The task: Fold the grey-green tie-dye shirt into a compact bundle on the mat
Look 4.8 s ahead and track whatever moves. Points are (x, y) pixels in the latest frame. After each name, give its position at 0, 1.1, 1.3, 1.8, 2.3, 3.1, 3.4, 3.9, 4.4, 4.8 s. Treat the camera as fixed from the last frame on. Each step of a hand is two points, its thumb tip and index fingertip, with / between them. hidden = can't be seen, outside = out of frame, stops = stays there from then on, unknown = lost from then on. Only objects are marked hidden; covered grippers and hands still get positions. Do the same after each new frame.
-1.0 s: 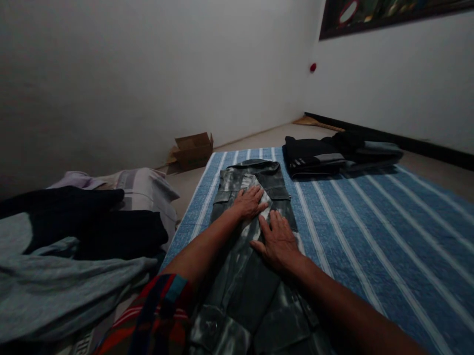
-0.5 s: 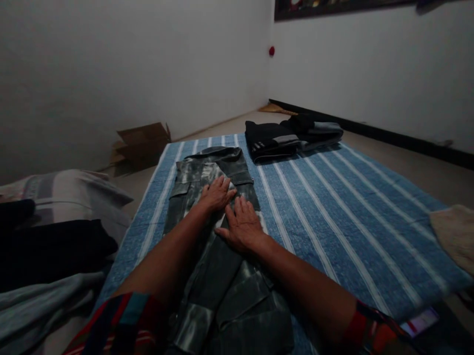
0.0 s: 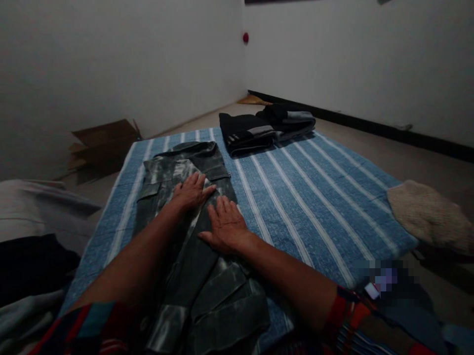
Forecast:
left hand: (214, 185)/(205, 176) (217, 194)/(205, 181) (211, 223)/(204, 204) (212, 269)/(205, 244) outside outside outside outside outside outside
right hand: (197, 235)/(210, 205) (206, 243)/(216, 215) (210, 249)/(220, 220) (215, 267)/(217, 241) outside outside outside outside outside outside

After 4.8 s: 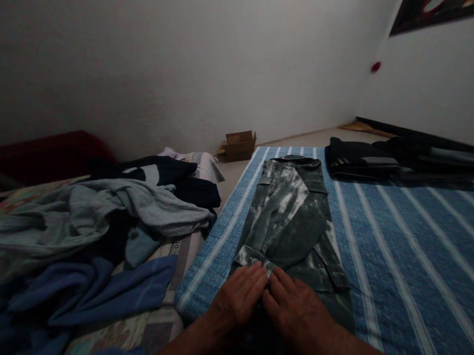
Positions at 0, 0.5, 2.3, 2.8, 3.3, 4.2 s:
grey-green tie-dye shirt: (291, 233) (291, 233) (273, 192) (286, 171) stops
left hand: (257, 302)/(271, 277) (259, 292)/(274, 271) unknown
right hand: (266, 304)/(261, 289) (276, 294)/(265, 278) (288, 193)/(276, 203) (283, 141)/(273, 146) (282, 145)/(275, 146) (310, 164)/(316, 160)

